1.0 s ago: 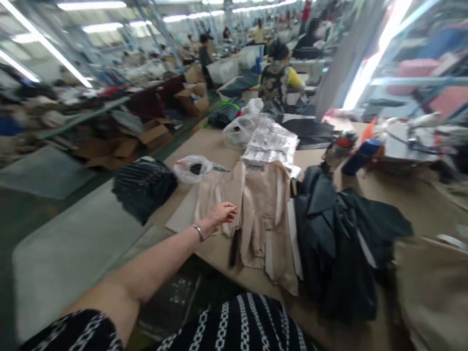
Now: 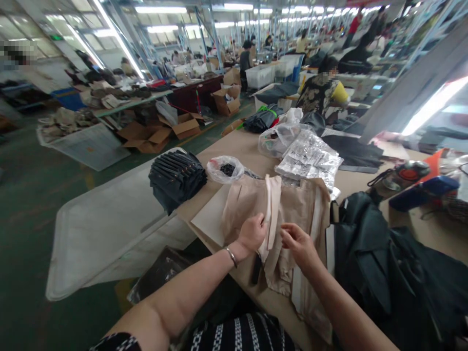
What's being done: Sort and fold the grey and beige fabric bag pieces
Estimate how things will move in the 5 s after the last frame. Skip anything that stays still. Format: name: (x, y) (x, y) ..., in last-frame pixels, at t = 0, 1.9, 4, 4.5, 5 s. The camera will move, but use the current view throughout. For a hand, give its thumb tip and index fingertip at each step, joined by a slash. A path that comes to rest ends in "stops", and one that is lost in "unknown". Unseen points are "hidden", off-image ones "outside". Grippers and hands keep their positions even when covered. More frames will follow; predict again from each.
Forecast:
beige fabric bag piece: (254, 207) (366, 314) hidden outside outside
beige fabric bag piece: hidden (270, 235) (249, 206) (246, 204) (253, 266)
left hand: (265, 224)/(264, 226) (322, 234)/(327, 246) (265, 227)/(259, 221) (261, 223)/(260, 224) (262, 244)/(255, 245)
right hand: (280, 232)/(281, 230) (394, 331)/(394, 343) unknown

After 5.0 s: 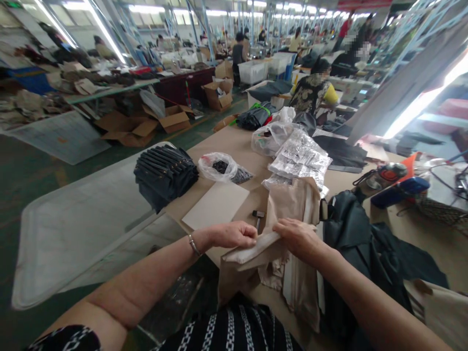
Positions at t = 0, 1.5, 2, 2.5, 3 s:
beige fabric bag piece: (249, 265) (324, 339) (343, 286) (450, 344) outside
beige fabric bag piece: (294, 212) (294, 212) (294, 212) (294, 212) (293, 233)
left hand: (257, 243)/(250, 244) (293, 231)/(297, 229) (344, 227)/(346, 232) (331, 215)/(331, 213) (289, 272)/(288, 274)

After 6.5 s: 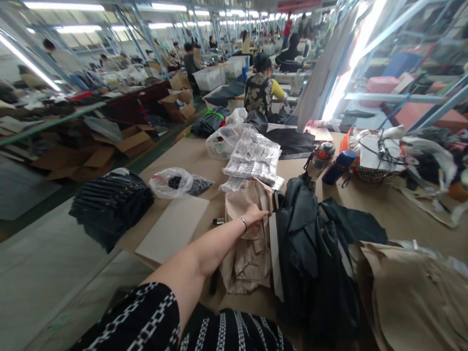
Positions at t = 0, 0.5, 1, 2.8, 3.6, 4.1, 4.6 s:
beige fabric bag piece: (249, 244) (251, 239) (236, 224) (287, 307) (384, 346) stops
beige fabric bag piece: hidden hidden (229, 277) (229, 277) (250, 247) (248, 237) (245, 249)
left hand: (267, 213)/(263, 216) (260, 223)/(256, 225) (194, 224)/(196, 224) (261, 219)/(268, 227) (257, 242)/(255, 241) (257, 250)/(259, 251) (217, 224)/(217, 226)

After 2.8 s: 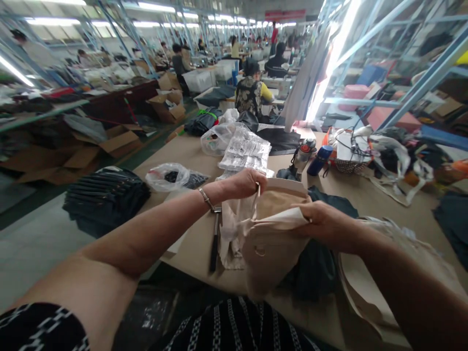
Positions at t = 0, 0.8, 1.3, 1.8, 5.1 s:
beige fabric bag piece: (275, 240) (330, 240) (330, 240) (330, 240) hidden
beige fabric bag piece: (231, 239) (245, 231) (243, 223) (242, 226) (394, 271)
beige fabric bag piece: hidden hidden hidden (226, 254) (245, 229)
left hand: (254, 192)/(260, 197) (251, 224)/(250, 224) (251, 231)/(253, 232) (218, 200)/(218, 204) (245, 235)/(242, 233)

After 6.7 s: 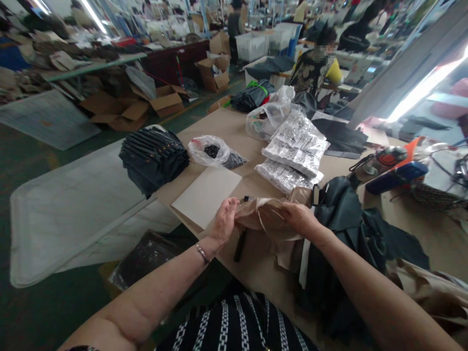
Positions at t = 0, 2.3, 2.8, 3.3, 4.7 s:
beige fabric bag piece: (265, 216) (368, 270) (464, 325) outside hidden
beige fabric bag piece: (290, 249) (290, 249) (290, 249) (293, 222) (247, 209)
right hand: (281, 212)/(281, 215) (461, 261)/(415, 262) unknown

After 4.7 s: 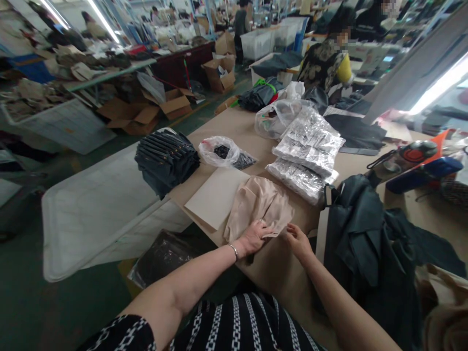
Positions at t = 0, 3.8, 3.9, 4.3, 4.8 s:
beige fabric bag piece: (259, 209) outside outside outside outside
left hand: (270, 239)/(274, 235) outside outside outside outside
right hand: (286, 232)/(286, 226) outside outside outside outside

